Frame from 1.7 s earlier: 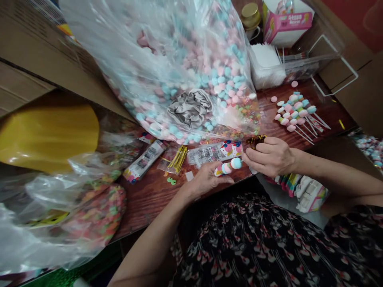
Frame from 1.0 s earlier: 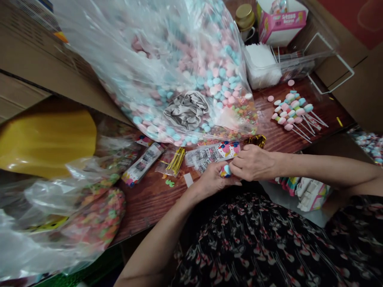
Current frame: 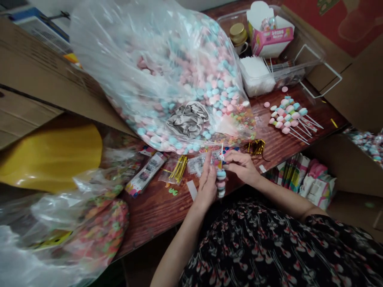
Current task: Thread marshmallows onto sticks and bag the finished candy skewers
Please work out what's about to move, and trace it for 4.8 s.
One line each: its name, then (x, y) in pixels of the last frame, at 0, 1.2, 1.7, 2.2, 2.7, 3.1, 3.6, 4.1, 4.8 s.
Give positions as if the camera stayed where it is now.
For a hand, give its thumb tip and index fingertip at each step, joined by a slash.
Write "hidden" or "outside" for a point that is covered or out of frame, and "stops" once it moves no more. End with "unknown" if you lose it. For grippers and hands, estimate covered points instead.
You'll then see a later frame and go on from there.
wrapped marshmallow skewer with blue end: (221, 179) (232, 191) (217, 189) (210, 178) (206, 172) (207, 175) (215, 175) (214, 204) (208, 161)
gold twist tie: hidden hidden (251, 154) (212, 164) (211, 168) (209, 166) (219, 169) hidden hidden
right hand: (223, 166)/(225, 169) (240, 185)/(240, 186) (252, 164)/(251, 164) (219, 166)/(212, 168) (218, 169)/(214, 172) (217, 169)/(214, 174) (219, 175)/(224, 178) (228, 198)/(226, 200) (212, 168)/(217, 172)

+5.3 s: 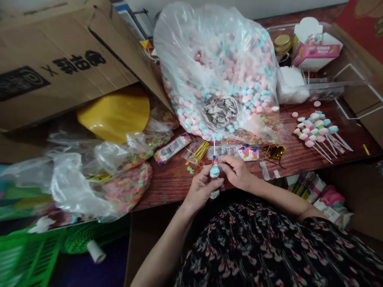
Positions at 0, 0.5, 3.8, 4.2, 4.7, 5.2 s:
pink and green marshmallow skewer: hidden hidden (327, 105) (296, 144) (270, 149) (261, 152)
right hand: (221, 164)/(221, 168) (280, 164)/(276, 164) (342, 105)/(338, 110) (312, 154)/(309, 154) (284, 160)/(281, 159) (276, 160)/(272, 159)

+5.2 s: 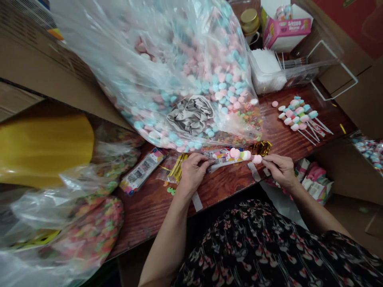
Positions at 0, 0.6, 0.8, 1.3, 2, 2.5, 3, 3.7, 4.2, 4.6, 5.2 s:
pink and green marshmallow skewer: (247, 155) (240, 159) (238, 157) (231, 156) (226, 161) (232, 170) (224, 176) (211, 209) (216, 191) (220, 179) (227, 176)
clear printed candy wrapper: (220, 159) (221, 161) (222, 161) (221, 160) (221, 162) (230, 172) (225, 176) (211, 211) (216, 192) (220, 180) (227, 178)
left hand: (212, 160)/(209, 163) (213, 164)/(209, 163) (213, 163)/(210, 164) (213, 165)/(211, 164) (220, 167)/(220, 158) (239, 176)/(237, 172) (227, 168)/(222, 158) (221, 193)/(211, 203) (229, 188)/(230, 185) (225, 176)/(226, 175) (232, 165)/(233, 160)
right hand: (264, 162)/(260, 162) (261, 161)/(255, 161) (260, 157)/(256, 159) (255, 153)/(252, 157) (240, 159)/(237, 162) (245, 165)/(237, 168) (232, 168)/(233, 160) (225, 191)/(213, 192) (235, 182)/(236, 182) (252, 151)/(253, 153) (252, 142)/(251, 147)

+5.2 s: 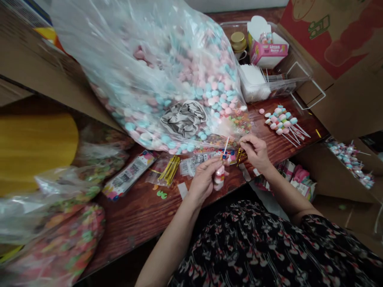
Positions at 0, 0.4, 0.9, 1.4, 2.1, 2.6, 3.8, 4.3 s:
pink and green marshmallow skewer: (220, 175) (215, 181) (212, 187) (209, 189) (201, 189) (200, 182) (208, 180) (212, 177)
clear printed candy wrapper: (220, 177) (216, 182) (212, 190) (209, 192) (201, 193) (200, 182) (208, 180) (212, 177)
gold twist tie: (239, 153) (230, 156) (221, 168) (212, 168) (204, 169) (203, 171) (209, 167) (216, 168)
left hand: (225, 164)/(225, 161) (220, 163)/(219, 164) (215, 172)/(215, 174) (213, 173)/(214, 178) (205, 172)/(207, 174) unknown
right hand: (242, 143)/(241, 147) (236, 161)/(229, 160) (232, 170)/(226, 172) (218, 175)/(209, 177) (214, 172)/(203, 176) (213, 171)/(199, 176) (215, 172)/(211, 176) (220, 170)/(220, 174)

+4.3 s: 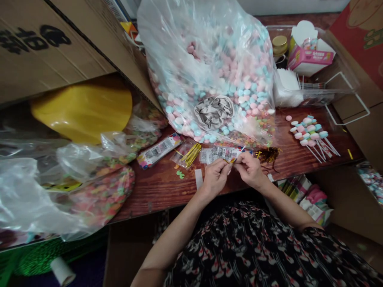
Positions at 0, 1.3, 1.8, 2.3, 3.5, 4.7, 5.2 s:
pink and green marshmallow skewer: (228, 169) (217, 181) (235, 214) (205, 194) hidden hidden hidden
clear printed candy wrapper: (228, 169) (217, 181) (237, 216) (205, 194) hidden hidden hidden
pink, white and green marshmallow skewer: hidden hidden hidden hidden (302, 135) (307, 138) (269, 145)
left hand: (232, 165)/(230, 174) (227, 187)/(221, 184) (217, 187)/(219, 174) (195, 202)/(201, 186) (227, 161)/(230, 154) (224, 159)/(229, 155) (220, 155)/(225, 155)
right hand: (236, 164)/(236, 168) (231, 184)/(235, 188) (216, 193)/(220, 197) (195, 199)/(197, 195) (303, 154)/(298, 153) (319, 148)/(317, 147) (284, 158)/(282, 158)

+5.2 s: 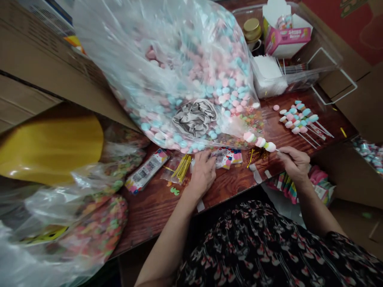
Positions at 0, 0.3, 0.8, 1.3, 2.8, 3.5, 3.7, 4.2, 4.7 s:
pink, white and green marshmallow skewer: (260, 143) (258, 147) (250, 155) (222, 149) (232, 168) (231, 160) (229, 161) (232, 161) (232, 163)
clear printed candy wrapper: (220, 159) (221, 159) (222, 158) (220, 162) (217, 165) stops
left hand: (213, 163)/(219, 160) (211, 169)/(217, 158) (215, 166)/(216, 166) (213, 163)/(213, 164) (213, 167)/(212, 168) (216, 169)/(215, 169) stops
right hand: (278, 153)/(276, 153) (276, 157)/(274, 157) (269, 163)/(267, 164) (238, 163)/(237, 167) (263, 167)/(257, 167) (256, 156)/(256, 159) (255, 155)/(256, 159) (257, 156)/(258, 160) (258, 167)/(253, 167)

